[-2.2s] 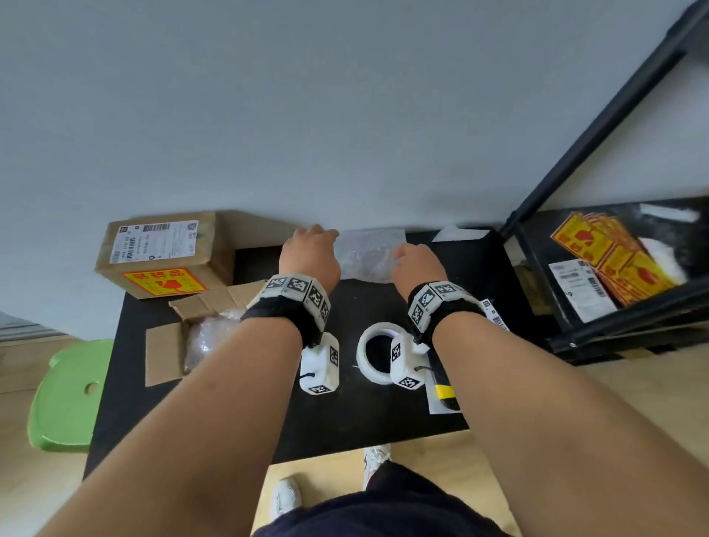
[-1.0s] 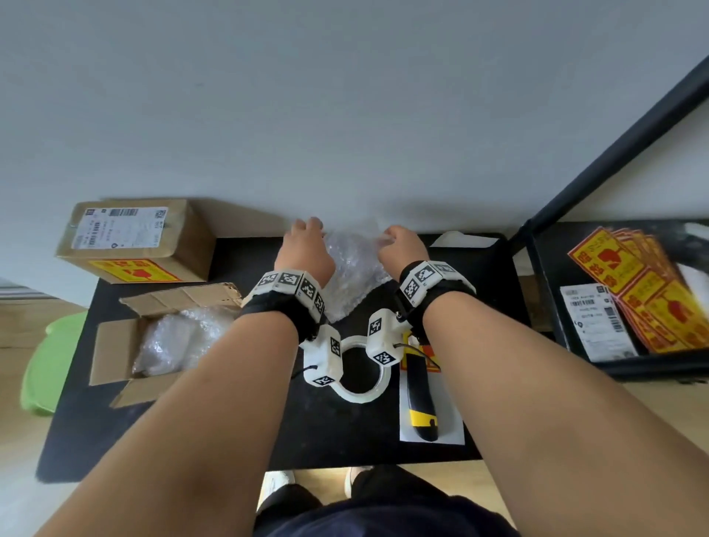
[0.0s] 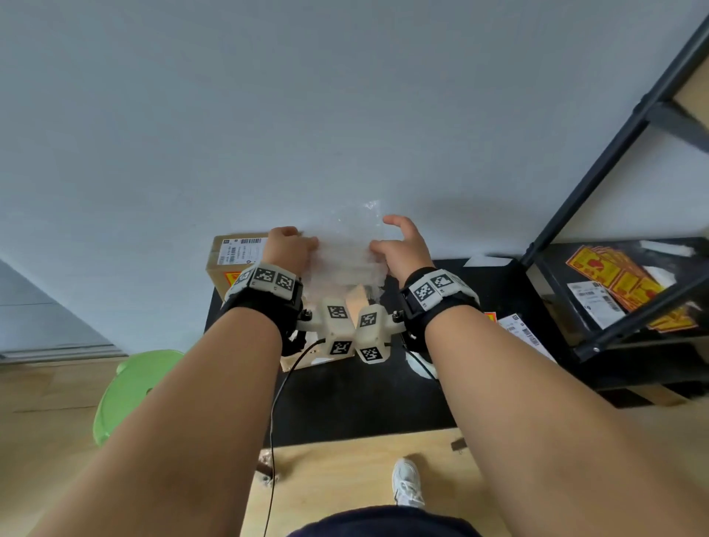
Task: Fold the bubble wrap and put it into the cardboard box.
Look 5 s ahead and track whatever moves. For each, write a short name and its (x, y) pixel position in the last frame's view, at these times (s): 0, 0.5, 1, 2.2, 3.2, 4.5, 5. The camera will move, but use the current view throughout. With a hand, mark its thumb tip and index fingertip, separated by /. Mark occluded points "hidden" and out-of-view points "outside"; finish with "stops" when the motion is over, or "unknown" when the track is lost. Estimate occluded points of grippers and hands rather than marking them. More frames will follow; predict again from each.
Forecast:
clear bubble wrap sheet: (345, 249) (337, 281) (357, 290) (363, 290) (355, 280) (333, 295) (330, 307)
left hand: (315, 240)/(295, 231) (311, 282)/(323, 254) (334, 270)/(341, 257) (337, 266)/(343, 261) (344, 283)/(336, 283) (323, 278)/(317, 271) (292, 314)/(314, 299)
right hand: (376, 246)/(382, 216) (358, 275)/(344, 256) (382, 283)/(369, 267) (386, 280)/(371, 263) (371, 286)/(373, 269) (339, 290)/(346, 282) (349, 304)/(360, 288)

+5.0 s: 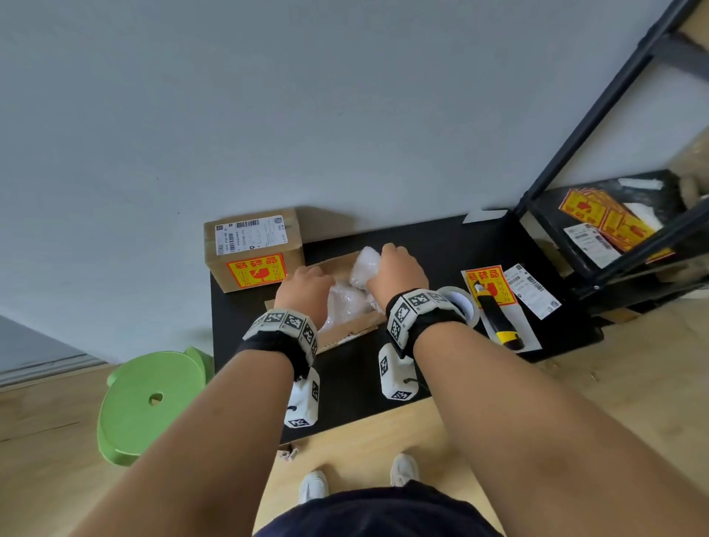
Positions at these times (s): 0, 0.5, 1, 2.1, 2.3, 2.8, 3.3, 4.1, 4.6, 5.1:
clear bubble wrap sheet: (356, 285) (340, 297) (346, 301) (350, 298) (350, 298) (350, 299) (347, 300) (356, 296) (346, 293) (346, 293)
left hand: (317, 299)/(335, 279) (318, 321)/(332, 294) (326, 315)/(335, 293) (326, 313)/(332, 299) (326, 312)/(332, 301) (327, 319)/(333, 304) (329, 316)/(334, 301) (332, 310)/(339, 289) (298, 312)/(276, 289) (317, 308)/(308, 291)
right hand: (377, 280)/(384, 261) (349, 298)/(355, 285) (358, 294)/(367, 295) (380, 290)/(377, 292) (381, 291)/(379, 293) (377, 295)/(371, 293) (363, 287)/(364, 283) (384, 291)/(372, 284) (400, 290)/(412, 271) (387, 294)/(382, 281)

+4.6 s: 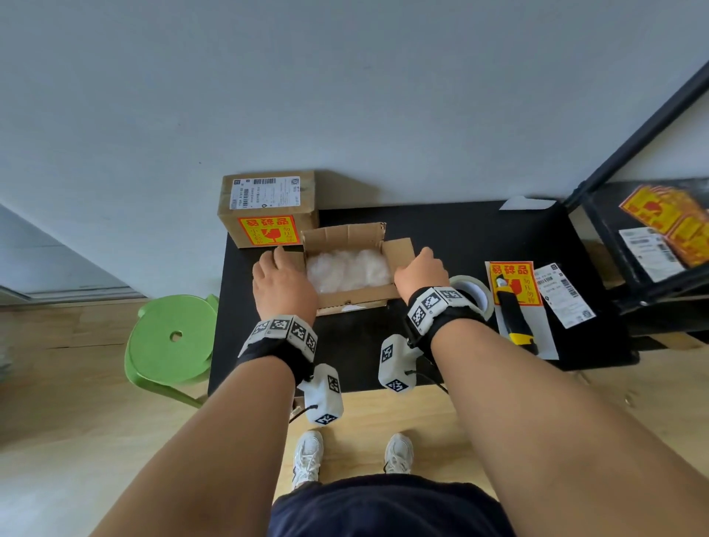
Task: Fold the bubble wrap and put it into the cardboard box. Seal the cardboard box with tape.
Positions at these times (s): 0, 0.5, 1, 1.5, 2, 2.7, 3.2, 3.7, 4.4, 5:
small plain cardboard box: (348, 271) (348, 274) (346, 273) (349, 275) (353, 272) (351, 275) (349, 275) (362, 277) (371, 274) (371, 274)
left hand: (295, 276)/(278, 249) (313, 274)/(308, 256) (347, 311)/(322, 270) (326, 281)/(322, 261) (324, 273)/(313, 209) (331, 279)/(325, 252) (321, 274)/(332, 245) (354, 263)/(363, 248) (432, 306)/(437, 289) (423, 307)/(428, 289)
right hand: (407, 270)/(425, 252) (390, 271)/(388, 257) (376, 285)/(380, 284) (385, 274)/(381, 284) (386, 273)/(388, 214) (388, 275)/(379, 260) (376, 281)/(369, 260) (417, 272)/(420, 253) (483, 318)/(475, 315) (473, 313)/(470, 310)

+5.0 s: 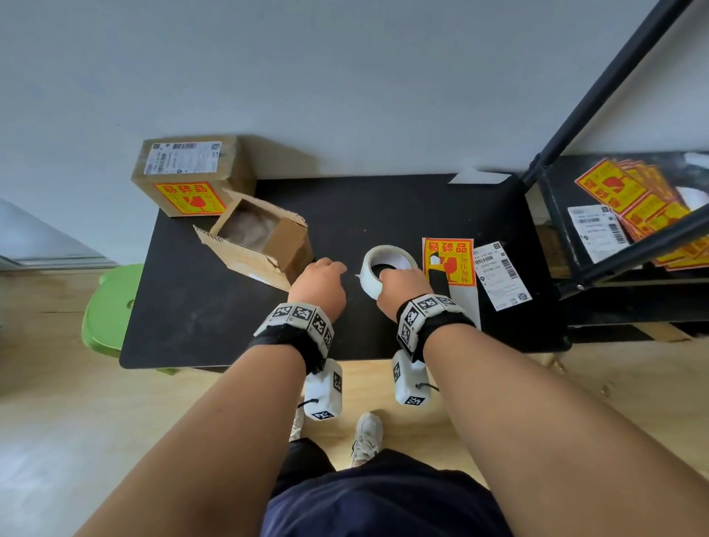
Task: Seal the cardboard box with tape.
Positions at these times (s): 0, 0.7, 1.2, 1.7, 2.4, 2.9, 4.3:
small plain cardboard box: (259, 242) (259, 242) (259, 242) (259, 242) (259, 242) (263, 243) (276, 249)
roll of clear tape: (387, 271) (380, 254) (378, 246) (389, 257) (387, 263) (322, 243) (296, 224)
left hand: (330, 281)/(343, 263) (354, 232)/(355, 225) (351, 222)/(355, 226) (363, 228)/(365, 233) (346, 207)/(353, 210) (229, 245)/(219, 205) (237, 240)/(245, 215)
right hand: (384, 290)/(386, 287) (389, 244)/(386, 251) (374, 230)/(377, 234) (386, 230)/(393, 245) (383, 223)/(375, 229) (325, 208)/(324, 221) (313, 186)/(305, 206)

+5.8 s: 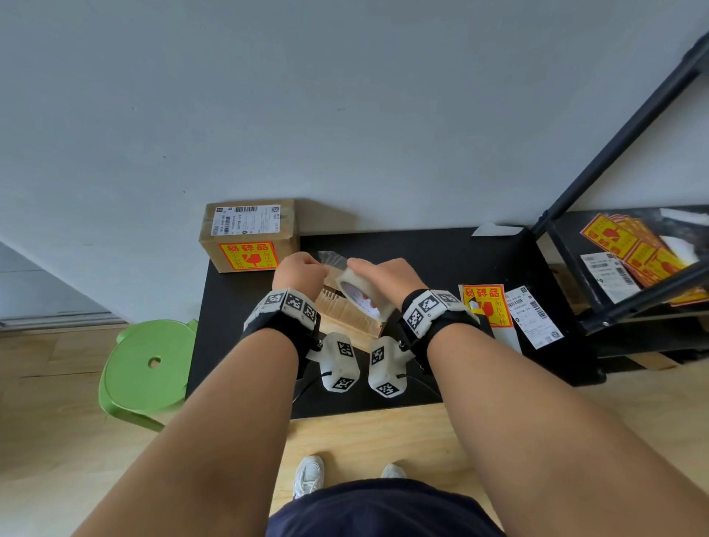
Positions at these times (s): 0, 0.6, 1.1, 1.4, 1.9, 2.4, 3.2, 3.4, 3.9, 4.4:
small plain cardboard box: (342, 312) (342, 312) (342, 312) (342, 312) (342, 312) (342, 312) (340, 314) (339, 315) (352, 310) (360, 311)
roll of clear tape: (364, 295) (366, 303) (363, 298) (359, 296) (352, 292) (352, 294) (358, 293) (363, 295) (403, 321) (423, 344)
left hand: (323, 269)/(323, 273) (307, 262)/(305, 269) (283, 269)/(288, 274) (296, 273)/(298, 280) (294, 286)/(295, 290) (310, 290)/(303, 301) (314, 297)/(329, 275) (310, 304)/(328, 269) (317, 311)/(330, 271) (341, 311)/(332, 275)
right hand: (350, 261)/(363, 286) (348, 271)/(370, 288) (354, 269)/(373, 277) (355, 270)/(364, 278) (345, 263)/(354, 271) (347, 263)/(354, 271) (337, 257)/(356, 278) (350, 261)/(364, 273) (382, 288)/(404, 295) (401, 313)/(427, 324)

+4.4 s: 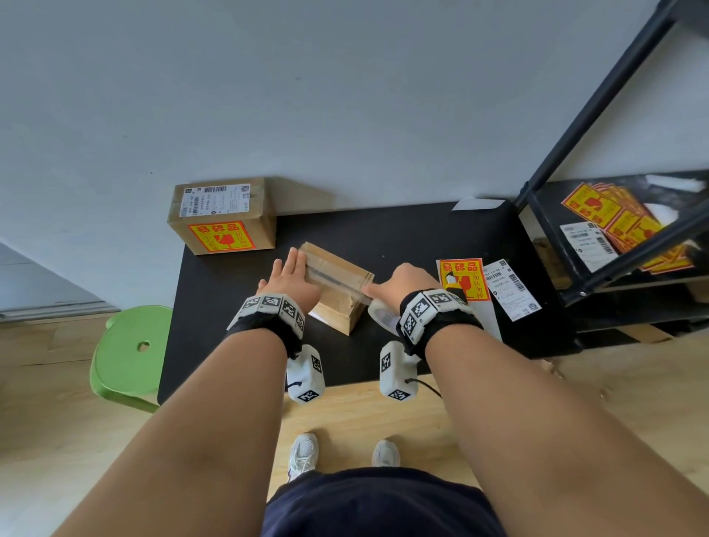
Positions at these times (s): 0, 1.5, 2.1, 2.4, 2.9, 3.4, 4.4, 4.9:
small plain cardboard box: (335, 288) (321, 288) (318, 298) stops
roll of clear tape: (385, 316) (396, 317) (383, 293) (384, 290) (405, 281) stops
black and yellow utility knife: (455, 289) (455, 289) (455, 289) (455, 289) (453, 291) (451, 292) (390, 294) (378, 307)
left hand: (309, 287)/(301, 252) (348, 289)/(351, 263) (354, 285)/(339, 263) (359, 281)/(341, 267) (361, 286)/(342, 272) (359, 287)/(338, 271) (351, 285)/(341, 262) (351, 290)/(340, 265)
right hand: (367, 287)/(392, 296) (376, 294)/(400, 312) (371, 283)/(386, 292) (370, 282)/(383, 281) (431, 274)/(428, 272) (453, 315)/(463, 292) (394, 299)/(390, 266) (390, 317)/(382, 272)

